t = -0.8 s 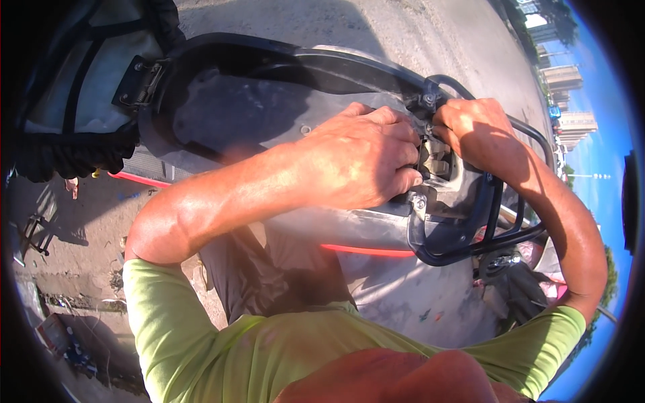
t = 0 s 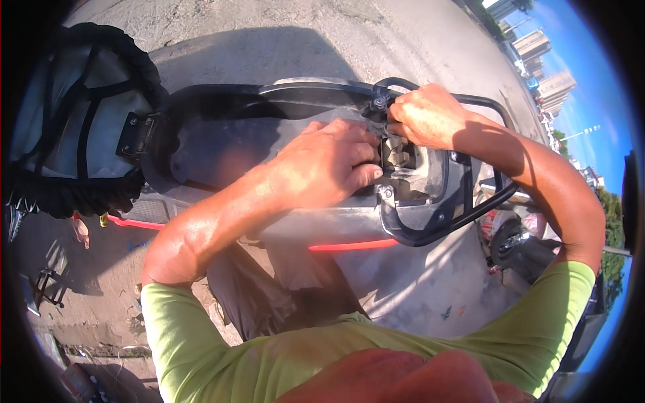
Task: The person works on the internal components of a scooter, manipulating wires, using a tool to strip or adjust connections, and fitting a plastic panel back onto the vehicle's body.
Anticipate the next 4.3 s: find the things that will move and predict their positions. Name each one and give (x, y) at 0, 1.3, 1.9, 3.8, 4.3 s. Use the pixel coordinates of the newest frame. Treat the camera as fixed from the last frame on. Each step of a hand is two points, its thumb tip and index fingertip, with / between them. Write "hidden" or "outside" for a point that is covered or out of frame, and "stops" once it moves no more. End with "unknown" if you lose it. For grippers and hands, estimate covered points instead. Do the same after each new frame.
yellow-handled screwdriver: (104, 219) (104, 219) (104, 219) (102, 206) (209, 349)
left hand: (375, 174)/(376, 155) (375, 164)/(374, 150) (374, 170)/(375, 160) (109, 214)/(102, 210) (215, 372)/(217, 364)
right hand: (400, 128)/(410, 122) (410, 107)/(408, 104) (408, 120)/(406, 116) (484, 146)/(490, 147) (467, 170)/(474, 165)

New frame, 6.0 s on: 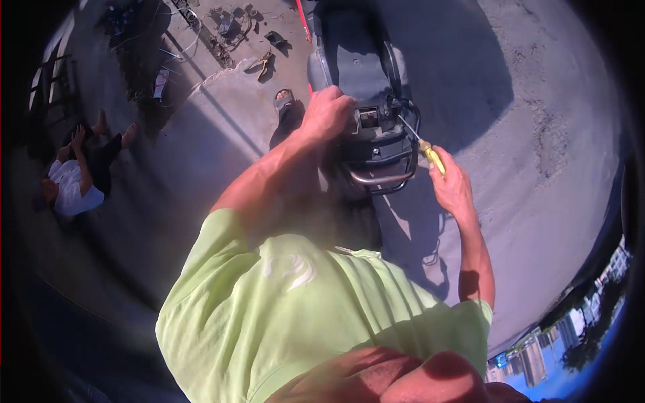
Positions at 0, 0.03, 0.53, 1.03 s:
yellow-handled screwdriver: (427, 151) (428, 149) (418, 125) (415, 124)
left hand: (346, 111)/(351, 102) (348, 107)/(352, 97) (351, 100)/(354, 84) (351, 101)/(353, 84)
right hand: (432, 165)/(437, 148) (435, 161)/(439, 144) (430, 134)/(428, 121) (428, 129)/(424, 117)

